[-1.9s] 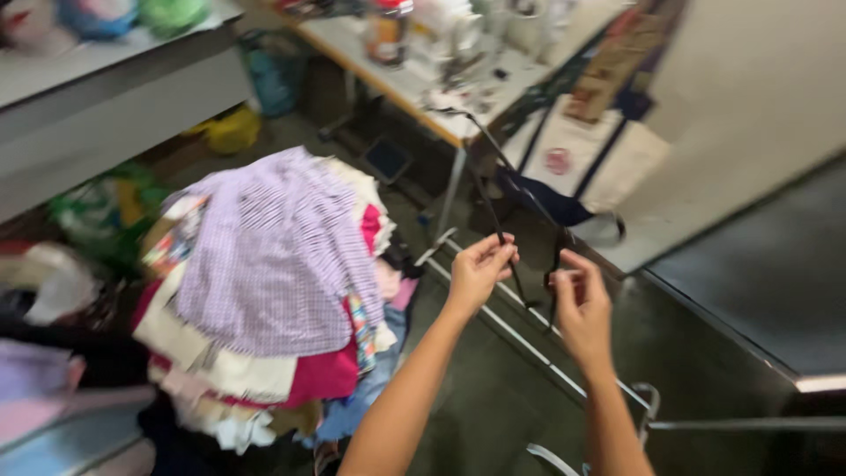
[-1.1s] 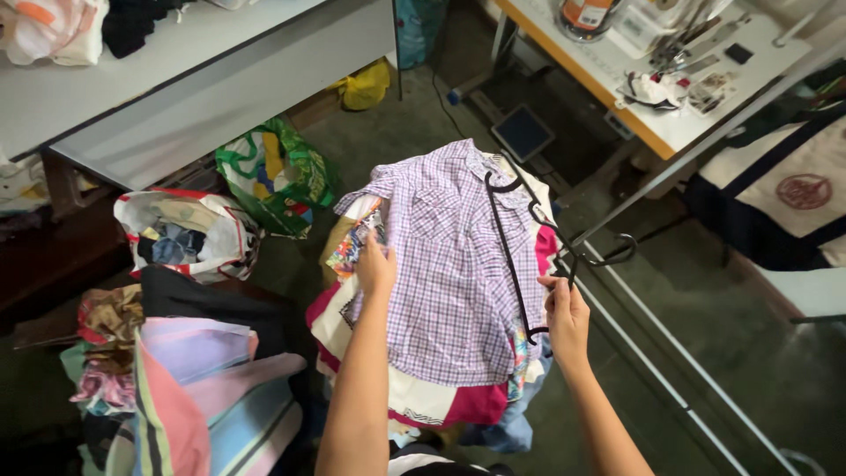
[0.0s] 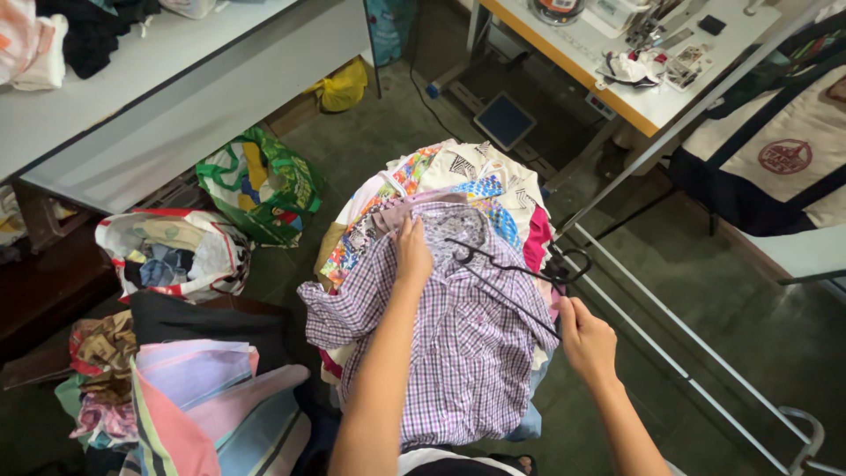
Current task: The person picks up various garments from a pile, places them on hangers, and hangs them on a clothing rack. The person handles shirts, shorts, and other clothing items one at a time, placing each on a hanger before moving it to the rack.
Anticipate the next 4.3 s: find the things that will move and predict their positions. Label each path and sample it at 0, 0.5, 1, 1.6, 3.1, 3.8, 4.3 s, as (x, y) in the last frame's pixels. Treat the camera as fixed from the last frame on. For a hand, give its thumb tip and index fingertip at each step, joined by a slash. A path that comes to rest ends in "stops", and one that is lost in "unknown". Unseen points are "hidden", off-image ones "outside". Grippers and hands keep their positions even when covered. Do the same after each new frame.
black plastic hanger: (516, 280) (489, 275) (480, 290) (461, 276) outside hidden hidden
purple plaid shirt: (443, 331) (437, 368) (451, 385) (481, 390) hidden hidden hidden
left hand: (420, 245)/(420, 220) (469, 307)/(474, 262) (420, 305)/(390, 304) (407, 305)/(385, 304) outside outside outside
right hand: (562, 301)/(556, 305) (494, 288)/(496, 292) (529, 269)/(518, 269) (582, 303)/(588, 300) outside unknown

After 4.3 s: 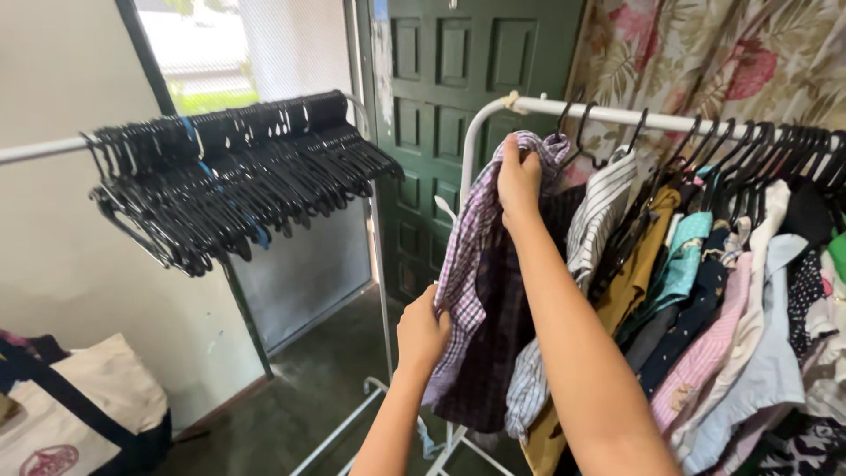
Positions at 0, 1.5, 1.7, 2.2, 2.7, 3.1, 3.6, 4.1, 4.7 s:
purple plaid shirt: (473, 264) hidden hidden hidden hidden hidden hidden outside outside
left hand: (443, 307)/(444, 293) outside outside outside outside outside outside outside outside
right hand: (509, 137)/(506, 154) outside outside outside outside outside outside (90, 335)/(94, 324) (130, 231)/(129, 209)

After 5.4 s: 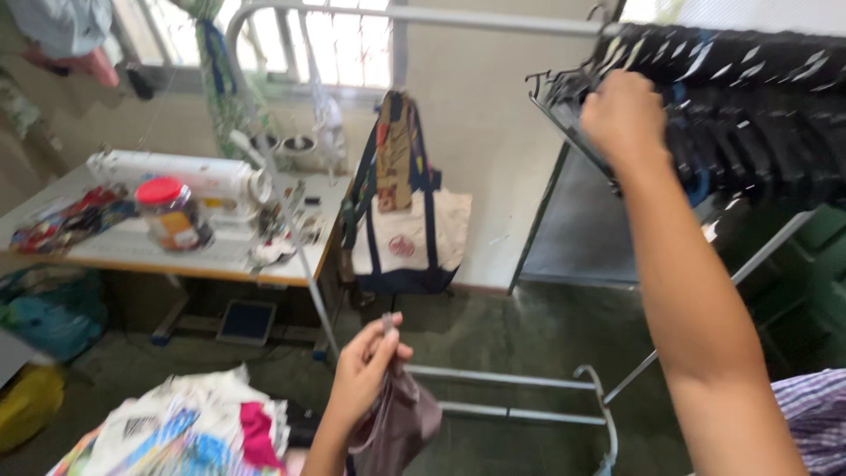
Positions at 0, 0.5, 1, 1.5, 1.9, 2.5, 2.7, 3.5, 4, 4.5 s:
mauve strappy top: (394, 423) (369, 427) (396, 452) (390, 441) (400, 454) (483, 422) (470, 404) (431, 429) (498, 366) (458, 416)
black plastic hanger: (575, 126) (452, 341) (482, 330) (378, 393) (379, 370) (356, 414) (380, 412) (405, 328) (443, 294) (532, 332)
left hand: (392, 336)/(399, 320) (317, 323)/(409, 336) (336, 368)/(388, 351) (391, 408)/(419, 368) (368, 408)/(405, 378) (321, 446)/(338, 465) (353, 436)/(368, 456) (359, 426)/(343, 414) (483, 398)/(468, 376) (383, 384)/(408, 372)
right hand: (591, 97)/(605, 97) (497, 337)/(483, 337) (529, 318)/(514, 326) (455, 366)/(456, 357) (411, 414)/(397, 393) (479, 368)/(451, 330) (467, 408)/(436, 363) (454, 326)/(456, 314) (502, 297)/(509, 288) (577, 339)/(581, 330)

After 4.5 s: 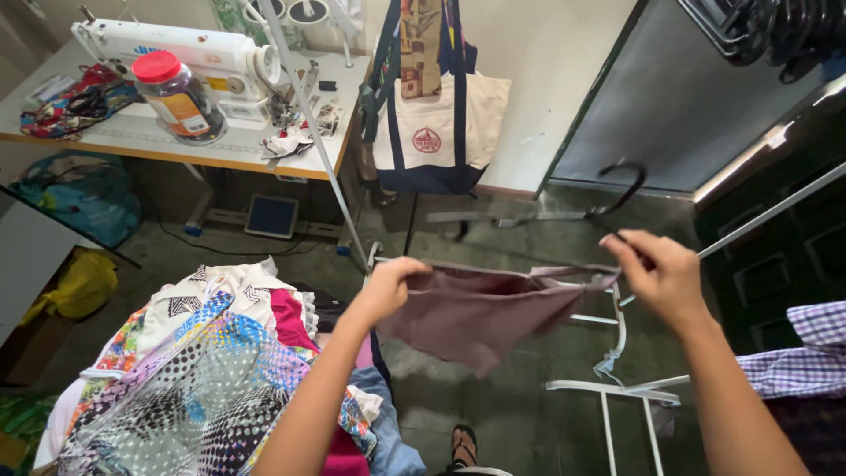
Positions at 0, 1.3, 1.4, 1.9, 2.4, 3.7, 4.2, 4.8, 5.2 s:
mauve strappy top: (476, 315) (628, 348) (676, 366) outside outside outside stops
black plastic hanger: (562, 235) (745, 324) (800, 332) outside outside hidden hidden hidden hidden
multicolored dotted top: (198, 397) (198, 397) (198, 397) (198, 397) (198, 397) (198, 397) (198, 397) (200, 395) (216, 447)
left hand: (401, 282)/(426, 271) (701, 264)/(710, 250) (750, 274)/(773, 257) outside outside (829, 282)/(844, 271) (296, 345)/(296, 338) (232, 452)/(223, 456) outside
right hand: (612, 243)/(619, 234) (785, 383)/(755, 370) (830, 396)/(795, 380) outside outside outside (412, 287)/(405, 286) (315, 325)/(325, 316) (366, 351)/(379, 348)

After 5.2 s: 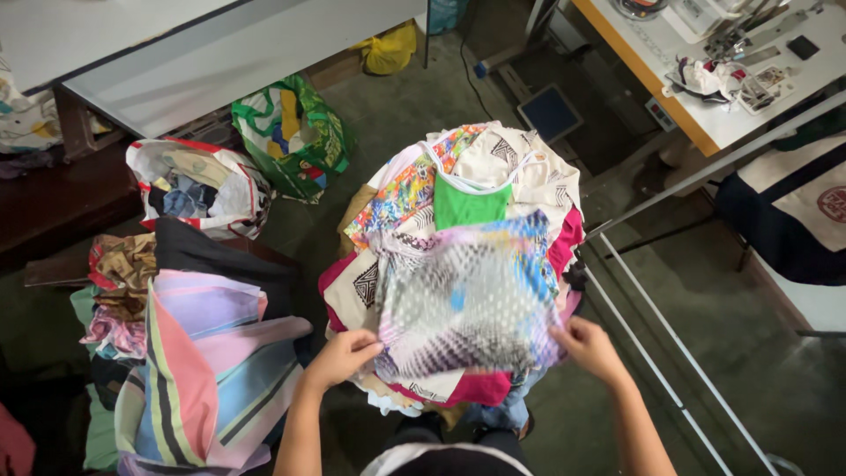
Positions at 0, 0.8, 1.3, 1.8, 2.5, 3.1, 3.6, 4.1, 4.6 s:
multicolored dotted top: (463, 301) (454, 313) (461, 319) (489, 311) outside (740, 282) (744, 342) (771, 300) (834, 397)
left hand: (378, 339)/(377, 336) (390, 271)/(389, 264) (385, 296)/(380, 294) (388, 256)/(385, 259) (765, 219)/(773, 234) (729, 238)/(744, 245) (742, 241)/(753, 245) (804, 233)/(806, 239) outside/(826, 295)
right hand: (554, 327)/(562, 334) (518, 248)/(514, 240) (529, 284)/(543, 273) (634, 263)/(632, 252) outside outside outside outside outside

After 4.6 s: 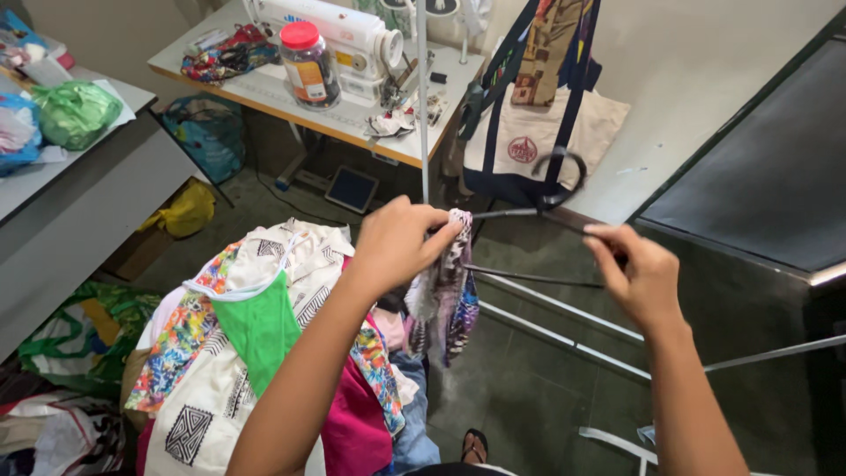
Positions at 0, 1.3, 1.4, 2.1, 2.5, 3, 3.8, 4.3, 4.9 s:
multicolored dotted top: (447, 291) (458, 265) (456, 269) (445, 277) (478, 218) outside (512, 3) hidden hidden
black plastic hanger: (535, 238) (425, 256) (434, 255) (455, 227) (516, 136) outside hidden hidden hidden
green top with white straps: (260, 331) (260, 331) (260, 331) (260, 331) (260, 331) (260, 331) (260, 331) (285, 313) (301, 385)
left hand: (456, 223)/(446, 223) (345, 265)/(331, 267) (361, 266)/(346, 264) (390, 234)/(384, 227) (407, 160)/(371, 123) (559, 114)/(506, 69) (406, 191)/(403, 186) (308, 347)/(296, 347) (261, 442)/(264, 433)
right hand: (587, 239)/(592, 226) (569, 224)/(542, 222) (553, 224)/(529, 219) (529, 244)/(528, 229) (626, 163)/(610, 179) outside (515, 104)/(527, 95) (349, 322)/(353, 312) (383, 362)/(389, 364)

